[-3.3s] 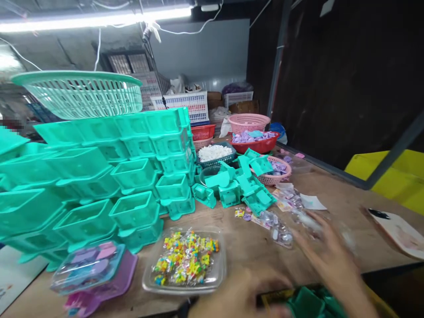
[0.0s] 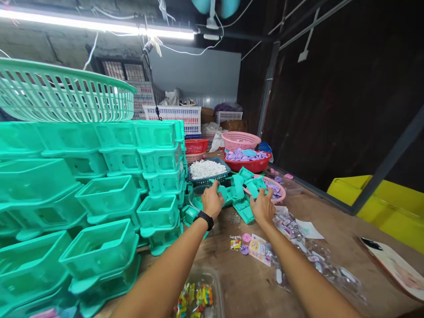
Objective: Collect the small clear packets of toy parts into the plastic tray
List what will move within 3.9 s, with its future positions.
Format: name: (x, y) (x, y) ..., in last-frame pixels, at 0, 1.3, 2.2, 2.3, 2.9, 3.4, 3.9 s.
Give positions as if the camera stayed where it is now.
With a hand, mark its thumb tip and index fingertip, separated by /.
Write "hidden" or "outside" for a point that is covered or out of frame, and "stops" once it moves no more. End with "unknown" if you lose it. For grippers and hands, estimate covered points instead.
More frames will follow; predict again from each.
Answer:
teal plastic toy piece: (189, 215) (189, 215) (225, 230) (254, 250) hidden hidden hidden
teal plastic toy panel: (238, 185) (238, 185) (266, 196) (289, 218) hidden hidden hidden
small teal plastic panel: (207, 206) (207, 206) (207, 206) (207, 206) (207, 206) (212, 203) (209, 192)
left hand: (218, 195)/(218, 185) (264, 305)/(270, 293) (234, 255)/(234, 265) (265, 294)/(268, 306) outside (210, 206)/(209, 197) (210, 205)/(204, 186)
right hand: (251, 197)/(255, 191) (318, 264)/(318, 253) (273, 218)/(270, 213) (300, 246)/(296, 239) unknown

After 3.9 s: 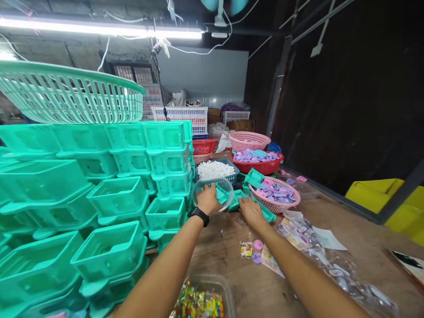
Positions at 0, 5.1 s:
left hand: (220, 207)/(213, 187) outside

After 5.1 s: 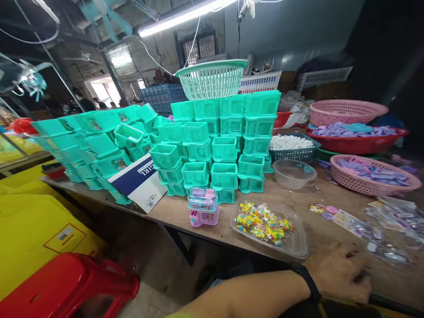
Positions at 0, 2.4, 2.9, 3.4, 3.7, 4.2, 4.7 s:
purple toy house with clear blue lid: (203, 206) hidden outside outside outside outside outside

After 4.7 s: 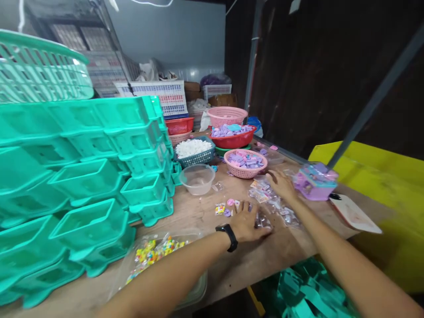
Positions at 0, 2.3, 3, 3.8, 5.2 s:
white-backed sticker packet: (260, 189) (248, 181) (160, 266) (161, 269) (161, 269)
pink sticker packet: (240, 209) (240, 209) (240, 209) (244, 213) (184, 264)
left hand: (272, 233)/(259, 206) (244, 218)/(242, 200) (174, 246)/(180, 232) (221, 214)/(222, 201) (155, 256)/(161, 260)
right hand: (267, 176)/(267, 172) (248, 183)/(250, 180) (185, 255)/(183, 234) (235, 217)/(234, 203) (299, 210)/(308, 208)

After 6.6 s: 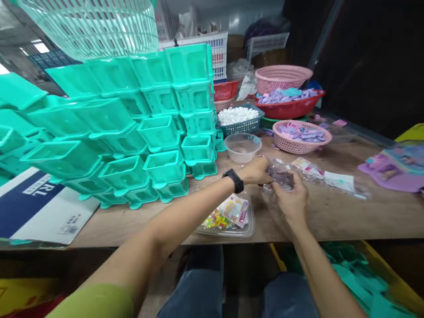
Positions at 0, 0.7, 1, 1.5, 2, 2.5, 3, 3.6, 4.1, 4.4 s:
bunch of clear toy-part packets: (281, 178) (214, 201) (226, 203) (226, 203) (226, 203) (226, 203) (226, 203) (226, 203) hidden hidden
small bunch of clear toy-part packets: hidden (266, 175) (266, 175) (270, 178) (264, 179) (262, 179) (262, 177) (252, 168) (206, 200) (214, 198)
left hand: (266, 181)/(268, 181) (202, 218)/(206, 188) (221, 202)/(224, 182) (271, 200)/(269, 174) unknown
right hand: (273, 181)/(277, 173) (225, 209)/(224, 194) (246, 203)/(242, 192) (270, 159)/(267, 154) (271, 167)/(266, 165) (268, 175)/(267, 168) (267, 178)/(263, 171) (261, 177)/(258, 168) (210, 203)/(209, 193) (276, 197)/(276, 192)

